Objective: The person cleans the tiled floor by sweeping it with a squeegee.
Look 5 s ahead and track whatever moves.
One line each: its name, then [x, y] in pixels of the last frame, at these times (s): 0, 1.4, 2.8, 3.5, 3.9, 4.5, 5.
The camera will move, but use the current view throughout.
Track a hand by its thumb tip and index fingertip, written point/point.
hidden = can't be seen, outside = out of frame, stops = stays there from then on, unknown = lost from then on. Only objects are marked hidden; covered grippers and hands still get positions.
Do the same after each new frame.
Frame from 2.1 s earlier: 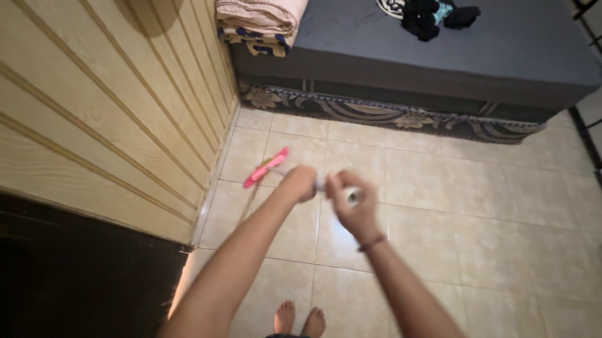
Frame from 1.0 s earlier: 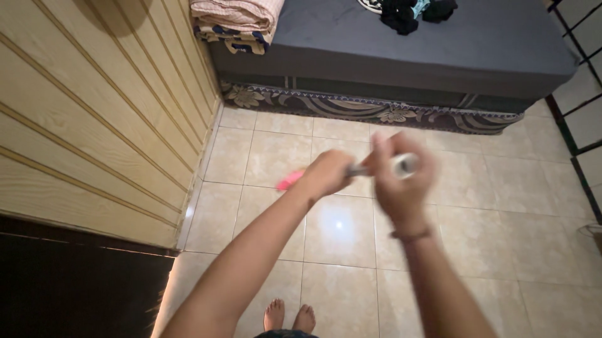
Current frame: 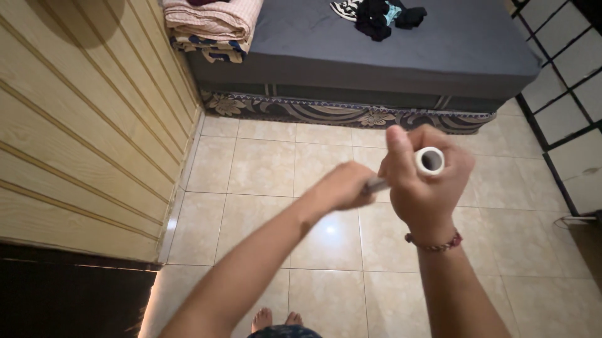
pink long-handled squeegee: [374, 186] [268, 103] [285, 81] [285, 77] [229, 105] [259, 88] [245, 108]
left hand: [366, 197]/[365, 196] [271, 125]/[269, 123] [293, 93]/[289, 97] [302, 103]/[297, 102] [233, 118]/[233, 118] [277, 107]/[274, 109] [256, 117]/[252, 118]
right hand: [395, 137]/[397, 167] [268, 63]/[269, 79] [281, 56]/[280, 74] [269, 1]/[279, 30] [226, 80]/[228, 97] [235, 25]/[249, 51] [233, 88]/[244, 101]

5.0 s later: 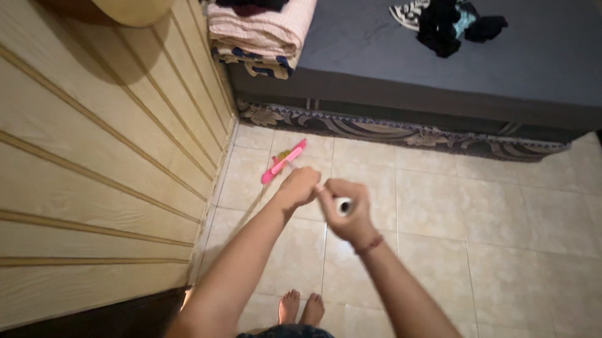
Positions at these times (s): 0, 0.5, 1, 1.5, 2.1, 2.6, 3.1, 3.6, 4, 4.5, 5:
pink long-handled squeegee: [318, 188] [382, 193] [396, 185] [404, 204] [510, 239] [483, 250] [554, 299] [534, 278] [584, 310] [592, 248] [542, 209]
left hand: [321, 185]/[316, 185] [409, 223]/[417, 213] [378, 197]/[378, 194] [391, 215]/[392, 212] [480, 247]/[480, 238] [443, 240]/[446, 240] [575, 320]/[555, 316] [483, 272]/[485, 267] [558, 315]/[562, 309] [531, 244]/[533, 238] [497, 214]/[500, 211]
right hand: [319, 186]/[330, 202] [355, 182]/[366, 196] [431, 141]/[430, 168] [422, 171]/[431, 206] [595, 220]/[590, 257] [556, 253]/[550, 280] [557, 280]/[565, 301] outside outside outside outside

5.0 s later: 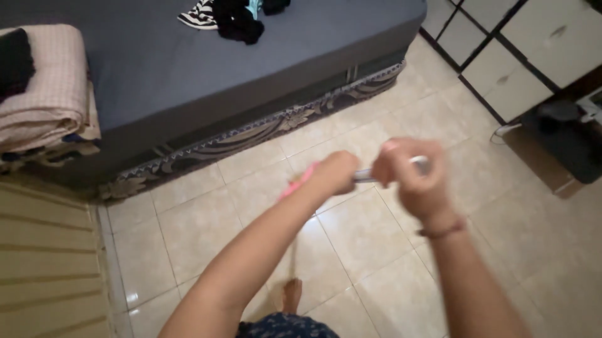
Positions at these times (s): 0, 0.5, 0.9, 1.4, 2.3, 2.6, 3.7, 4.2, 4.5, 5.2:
pink long-handled squeegee: [362, 176] [380, 167] [315, 159] [374, 178] [361, 156] [400, 196] [376, 157] [425, 113] [400, 114] [508, 117]
left hand: [348, 183]/[349, 178] [378, 182]/[376, 175] [315, 163]/[313, 160] [377, 192]/[379, 184] [353, 166]/[352, 163] [410, 209]/[408, 203] [379, 175]/[375, 166] [409, 132]/[416, 125] [386, 125]/[387, 124] [483, 141]/[476, 137]
right hand: [392, 148]/[386, 179] [406, 115]/[403, 148] [326, 146]/[326, 167] [371, 130]/[379, 160] [383, 134]/[379, 162] [395, 154]/[397, 161] [384, 109]/[388, 136] [467, 65]/[463, 90] [428, 97]/[425, 112] [570, 50]/[570, 78]

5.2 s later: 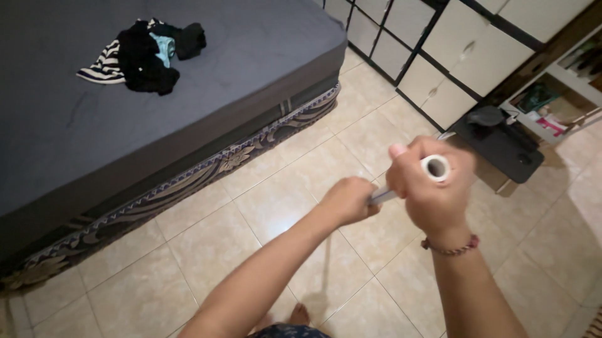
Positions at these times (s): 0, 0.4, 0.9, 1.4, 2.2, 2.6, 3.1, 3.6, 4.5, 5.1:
pink long-handled squeegee: [379, 196] [325, 190] [374, 203] [395, 205] [527, 311] outside outside outside outside outside
left hand: [376, 206]/[370, 201] [322, 189]/[320, 186] [394, 214]/[396, 210] [384, 222]/[385, 214] [493, 320]/[487, 304] outside outside outside outside outside
right hand: [398, 148]/[405, 179] [332, 191]/[336, 209] [350, 187]/[358, 202] [441, 171]/[436, 201] outside outside outside outside outside outside

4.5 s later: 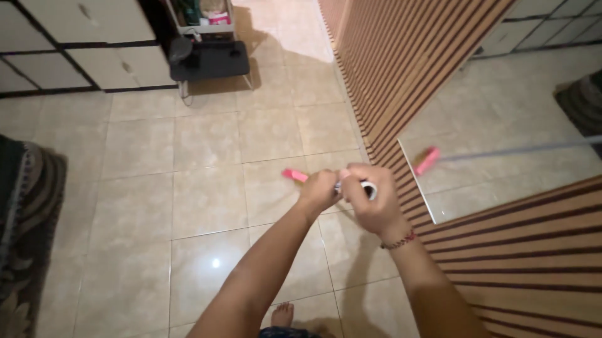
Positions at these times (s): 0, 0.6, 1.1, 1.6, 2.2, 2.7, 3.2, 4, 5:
pink long-handled squeegee: [339, 188] [424, 208] [587, 245] [526, 228] [551, 206] [488, 195] [487, 151] [473, 129] [455, 149]
left hand: [347, 192]/[343, 183] [411, 204]/[403, 197] [552, 258]/[535, 246] [500, 222]/[492, 214] [513, 207]/[503, 200] [461, 201]/[455, 194] [461, 165]/[453, 157] [453, 139]/[447, 130] [423, 158]/[411, 152]
right hand: [351, 172]/[348, 189] [473, 201]/[473, 221] outside outside/[597, 247] outside [558, 161]/[564, 189] [582, 102]/[570, 130] [520, 107]/[519, 112] [524, 110]/[531, 130]

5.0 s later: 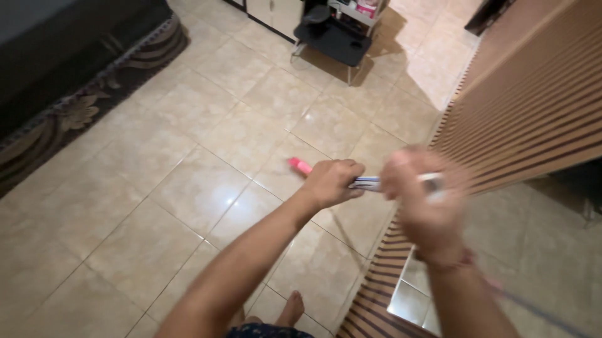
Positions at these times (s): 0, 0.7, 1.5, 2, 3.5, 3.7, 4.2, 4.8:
pink long-handled squeegee: [364, 184] [246, 151] [158, 140] [190, 108] [199, 109] [177, 67] [107, 62] [52, 45]
left hand: [361, 192]/[355, 177] [271, 163]/[264, 156] [202, 160]/[195, 152] [225, 141]/[218, 131] [236, 115]/[240, 105] [209, 96]/[205, 90] [158, 93]/[154, 91] [112, 85]/[108, 81]
right hand: [399, 158]/[394, 187] [217, 101]/[221, 131] [79, 77]/[92, 114] [137, 13]/[141, 43] [155, 71]/[160, 74] outside/[131, 16] outside/[32, 8] outside

